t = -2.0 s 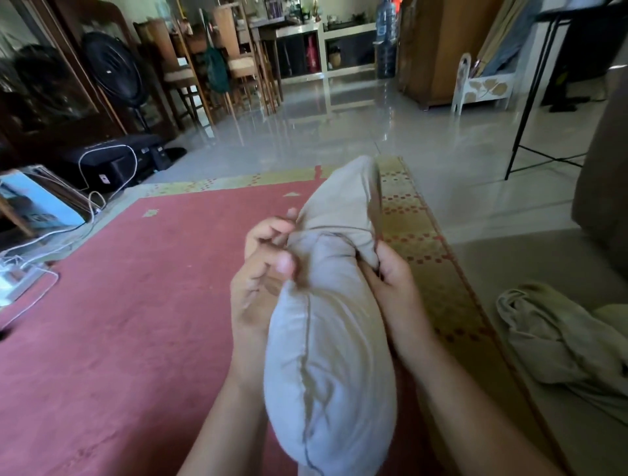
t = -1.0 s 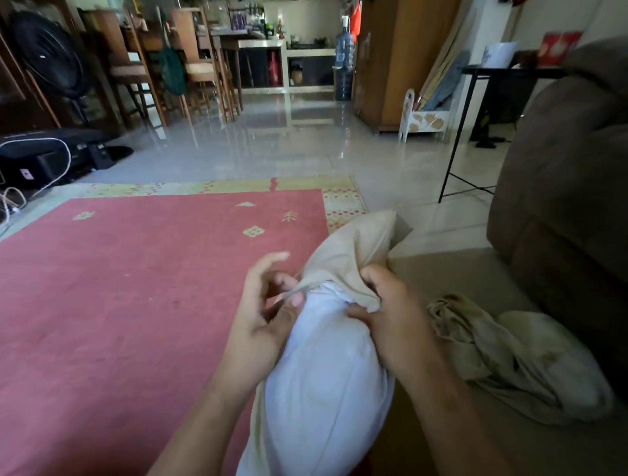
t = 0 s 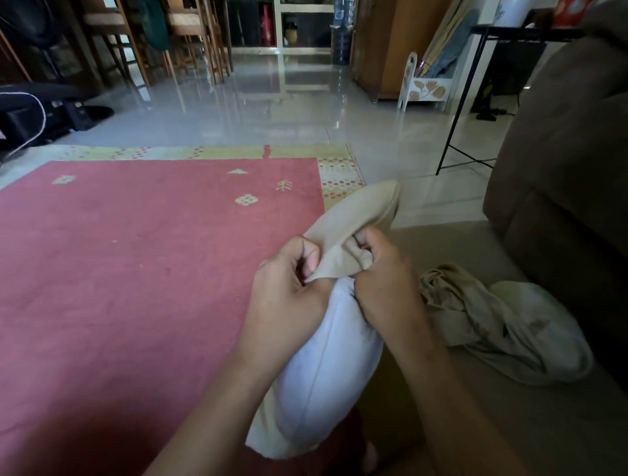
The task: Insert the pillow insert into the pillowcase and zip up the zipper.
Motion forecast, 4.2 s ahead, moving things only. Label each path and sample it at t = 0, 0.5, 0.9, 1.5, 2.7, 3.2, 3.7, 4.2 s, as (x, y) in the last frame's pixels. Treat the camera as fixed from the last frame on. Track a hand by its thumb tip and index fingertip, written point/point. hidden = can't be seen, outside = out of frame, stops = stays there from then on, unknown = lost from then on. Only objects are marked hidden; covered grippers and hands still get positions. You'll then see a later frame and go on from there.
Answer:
white pillow insert: (329, 363) (303, 351) (219, 364) (184, 349) (187, 388) (194, 390) (206, 390) (212, 399)
beige zippered pillowcase: (351, 224) (331, 213) (258, 203) (205, 216) (192, 281) (197, 283) (202, 283) (200, 290)
left hand: (332, 271)/(311, 277) (281, 263)/(261, 261) (166, 277)/(169, 245) (110, 282)/(80, 268) (155, 340)/(159, 338) (145, 360)/(139, 338) (145, 363)/(157, 347) (170, 382)/(165, 358)
right hand: (344, 273)/(347, 256) (278, 287)/(320, 238) (163, 291)/(214, 239) (241, 303)/(258, 292) (217, 359)/(239, 329) (234, 351)/(243, 337) (268, 346)/(260, 332) (270, 365)/(279, 336)

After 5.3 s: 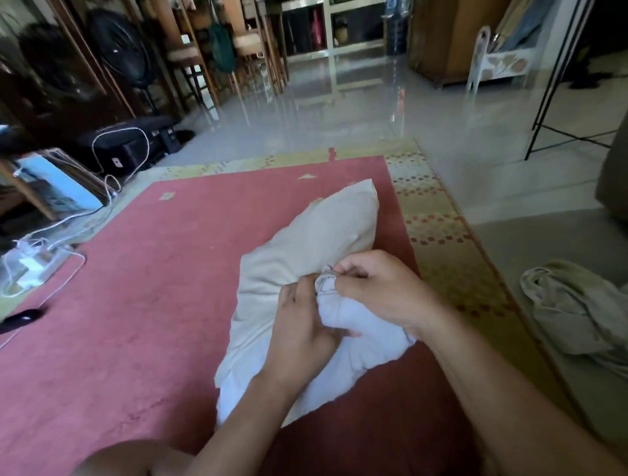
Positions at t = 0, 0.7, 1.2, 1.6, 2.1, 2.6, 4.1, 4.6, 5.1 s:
white pillow insert: (348, 343) (396, 334) (388, 375) (387, 370) (411, 377) (400, 382) (317, 299) (314, 293) (322, 278)
beige zippered pillowcase: (309, 250) (376, 188) (360, 208) (353, 213) (379, 211) (366, 210) (317, 249) (314, 249) (325, 239)
left hand: (354, 319)/(340, 283) (339, 238)/(358, 245) (377, 278)/(339, 274) (341, 277)/(347, 279) (386, 268)/(371, 284) (356, 253)/(346, 277) (249, 267)/(235, 277) (420, 365)/(413, 299) (376, 259)/(368, 237)
right hand: (331, 285)/(327, 290) (390, 304)/(388, 246) (379, 307)/(394, 306) (358, 306)/(397, 297) (385, 268)/(425, 265) (372, 269)/(404, 287) (372, 274)/(386, 301) (400, 240)/(409, 274) (409, 286)/(417, 289)

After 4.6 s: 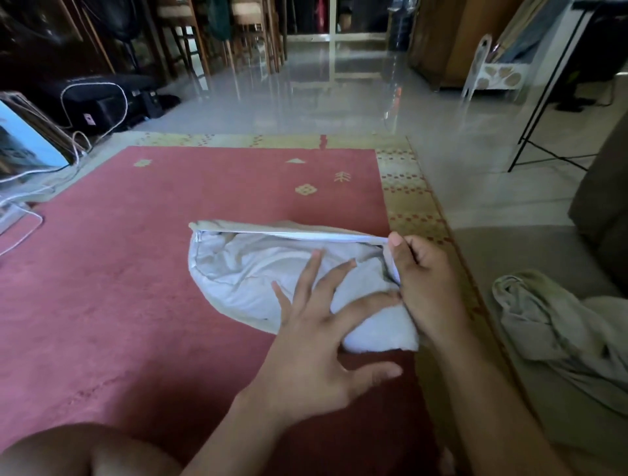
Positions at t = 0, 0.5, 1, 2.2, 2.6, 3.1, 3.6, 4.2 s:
white pillow insert: (294, 280) (305, 265) (314, 249) (364, 233) (348, 229) (352, 236) (330, 251) (304, 205)
beige zippered pillowcase: (299, 233) (312, 224) (323, 214) (368, 262) (344, 267) (411, 233) (391, 256) (362, 237)
left hand: (396, 362)/(397, 295) (363, 250)/(356, 226) (387, 248)/(374, 218) (345, 282)/(356, 257) (265, 267)/(255, 270) (324, 274)/(323, 289) (304, 275)/(275, 211) (287, 231)/(256, 194)
right hand: (389, 234)/(394, 269) (392, 281)/(400, 285) (415, 255)/(420, 281) (501, 207)/(481, 218) (460, 221)/(489, 200) (328, 260)/(328, 218) (312, 289)/(307, 232) (327, 200)/(320, 199)

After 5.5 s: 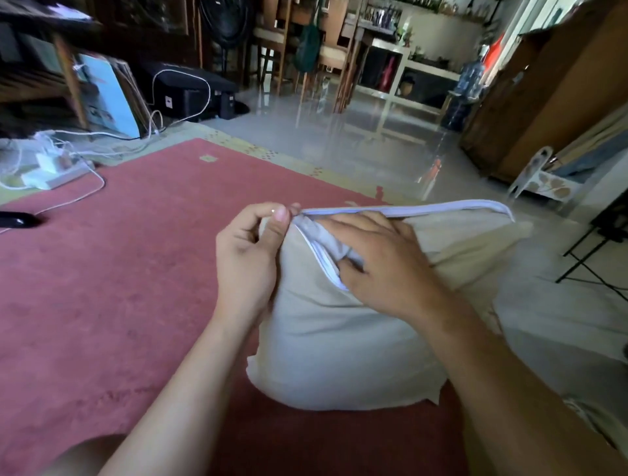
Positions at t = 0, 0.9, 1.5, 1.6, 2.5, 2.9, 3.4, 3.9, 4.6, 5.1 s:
white pillow insert: (334, 243) (379, 252) (457, 269) (485, 285) (476, 302) (514, 317) (517, 306) (456, 312) (478, 305) (329, 290)
beige zippered pillowcase: (368, 314) (402, 326) (425, 341) (436, 347) (475, 382) (504, 404) (501, 393) (498, 402) (484, 377) (427, 357)
left hand: (282, 212)/(292, 215) (383, 264)/(364, 234) (431, 302)/(417, 268) (501, 321)/(480, 268) outside (625, 418)/(600, 391) (559, 379)/(533, 308) (551, 376)/(533, 367) (337, 298)/(290, 286) (285, 256)/(272, 269)
right hand: (343, 259)/(316, 223) (393, 272)/(409, 287) (534, 319)/(527, 305) (545, 337)/(544, 326) outside outside outside outside (354, 369)/(364, 307) (325, 313)/(336, 306)

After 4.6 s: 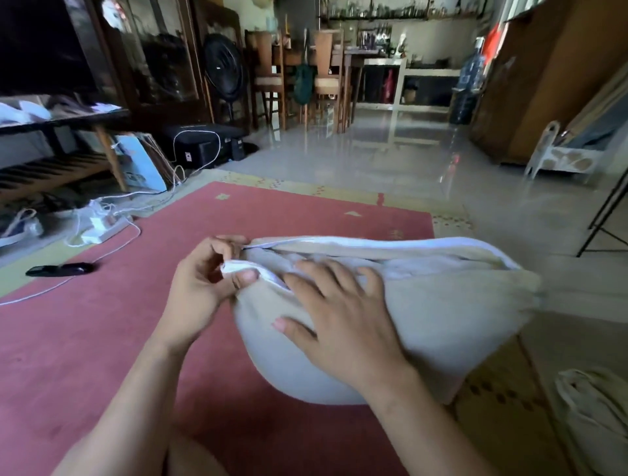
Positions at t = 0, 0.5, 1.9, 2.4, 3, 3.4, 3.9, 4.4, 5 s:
white pillow insert: (373, 266) (273, 274) hidden (281, 264) (294, 264) (323, 258) (324, 270) hidden hidden
beige zippered pillowcase: (383, 319) (344, 312) (312, 301) (310, 304) (312, 304) (328, 297) (347, 308) (344, 310) (339, 307)
left hand: (259, 273)/(230, 269) (241, 255)/(231, 265) (233, 228)/(252, 240) (231, 226)/(257, 241) (228, 220)/(249, 238) (231, 214)/(250, 235) (300, 262)/(307, 246) (278, 231)/(283, 259) (277, 230)/(284, 257)
right hand: (278, 321)/(291, 280) (266, 289)/(285, 287) (245, 235)/(237, 228) (241, 220)/(246, 225) (287, 219)/(268, 234) (310, 229)/(303, 239) (304, 278)/(319, 282) (302, 276)/(328, 287) (357, 277)/(364, 277)

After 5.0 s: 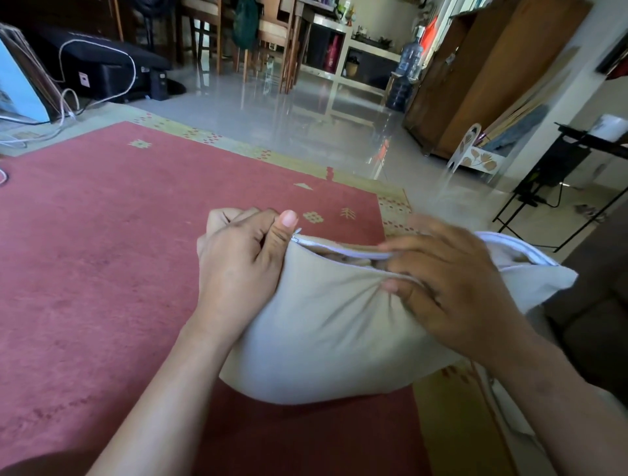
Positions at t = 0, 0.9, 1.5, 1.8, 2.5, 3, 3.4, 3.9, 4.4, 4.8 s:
beige zippered pillowcase: (363, 314) (360, 306) (357, 308) (355, 310) (333, 299) (325, 302) (341, 300) (361, 307) (357, 303) (334, 285)
left hand: (286, 208)/(281, 244) (297, 223)/(292, 233) (291, 223)/(287, 230) (296, 224)/(291, 232) (228, 189)/(233, 195) (353, 246)/(335, 259) (333, 224)/(327, 230) (460, 276)/(447, 278) (419, 234)/(400, 214) (270, 238)/(232, 201)
right hand: (385, 277)/(384, 275) (283, 223)/(286, 210) (295, 231)/(281, 218) (297, 225)/(299, 225) (369, 224)/(367, 236) (398, 246)/(386, 266) (478, 254)/(468, 271) (513, 282)/(509, 301) (525, 308)/(525, 263) (397, 278)/(426, 260)

